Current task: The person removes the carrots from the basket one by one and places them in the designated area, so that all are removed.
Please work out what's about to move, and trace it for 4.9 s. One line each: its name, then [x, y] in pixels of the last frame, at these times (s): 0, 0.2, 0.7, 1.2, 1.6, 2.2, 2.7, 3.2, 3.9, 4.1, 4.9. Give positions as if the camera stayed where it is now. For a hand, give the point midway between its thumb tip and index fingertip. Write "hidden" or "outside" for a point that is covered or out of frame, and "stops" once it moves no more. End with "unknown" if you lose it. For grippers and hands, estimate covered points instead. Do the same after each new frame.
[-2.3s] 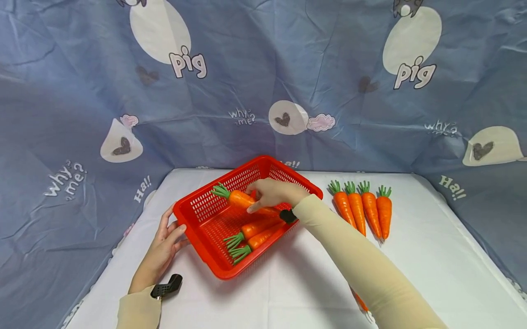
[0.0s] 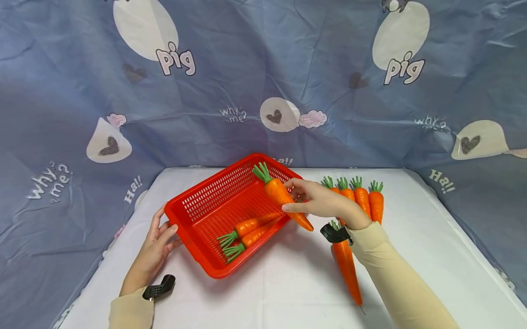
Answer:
orange toy carrot with green top: [285, 200] [289, 201] [302, 209] [313, 218] [321, 226] [331, 232] [341, 233] [351, 234] [367, 246] [369, 252] [374, 270]
right hand: [276, 201] [281, 201] [294, 210] [304, 219] [313, 224] [323, 231] [333, 230] [343, 232] [359, 242] [362, 247] [367, 265]

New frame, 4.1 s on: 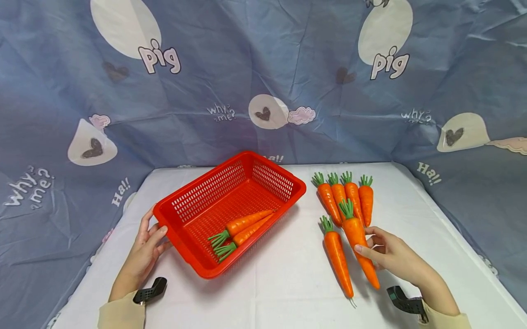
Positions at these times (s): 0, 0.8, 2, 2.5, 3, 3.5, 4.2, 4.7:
orange toy carrot with green top: [359, 246] [364, 264] [359, 265] [358, 264] [356, 265] stops
right hand: [353, 242] [357, 258] [350, 260] [349, 258] [350, 257] [354, 255] [354, 237] [339, 224]

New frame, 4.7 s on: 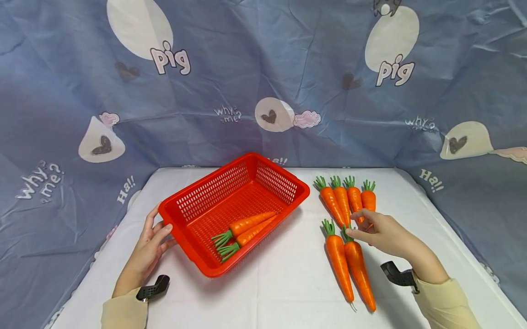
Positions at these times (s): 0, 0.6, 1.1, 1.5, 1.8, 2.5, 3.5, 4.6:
right hand: [342, 227] [320, 214] [303, 208] [290, 204] [280, 203] [264, 201] [252, 206] [243, 208]

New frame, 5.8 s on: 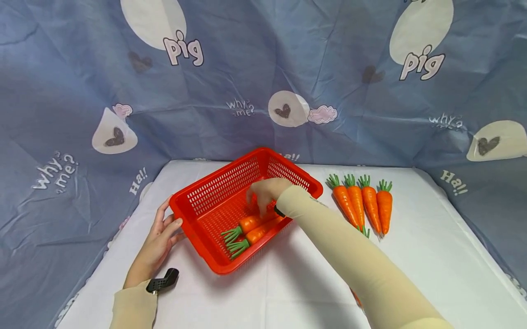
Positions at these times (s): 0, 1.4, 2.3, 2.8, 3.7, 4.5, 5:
orange toy carrot with green top: [257, 219] [256, 218] [255, 214] [258, 209] [265, 193] [277, 187] [284, 186]
right hand: [251, 212] [251, 216] [251, 214] [253, 209] [259, 196] [271, 190] [278, 188]

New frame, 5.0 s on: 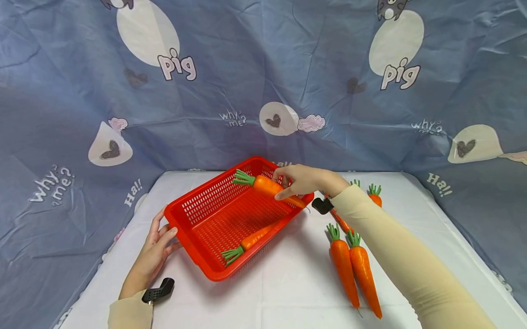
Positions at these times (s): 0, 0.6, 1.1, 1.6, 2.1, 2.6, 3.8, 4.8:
orange toy carrot with green top: [276, 191] [287, 194] [303, 204] [318, 212] [340, 226] [355, 234] [381, 259] [385, 274]
right hand: [270, 193] [282, 197] [297, 206] [314, 215] [333, 225] [348, 233] [375, 257] [378, 271]

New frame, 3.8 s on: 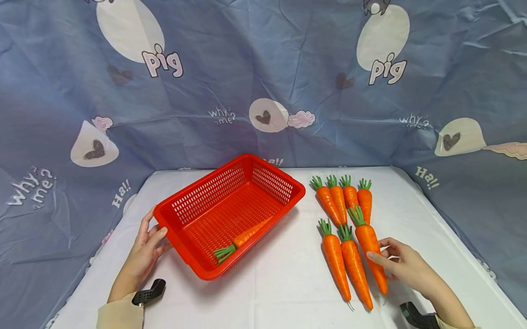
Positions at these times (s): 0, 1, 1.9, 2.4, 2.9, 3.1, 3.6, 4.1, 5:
orange toy carrot with green top: [371, 252] [377, 268] [376, 268] [373, 268] [372, 268] [372, 268] [367, 270] stops
right hand: [365, 251] [368, 265] [367, 266] [364, 266] [364, 266] [366, 266] [370, 255] [366, 233] [305, 195]

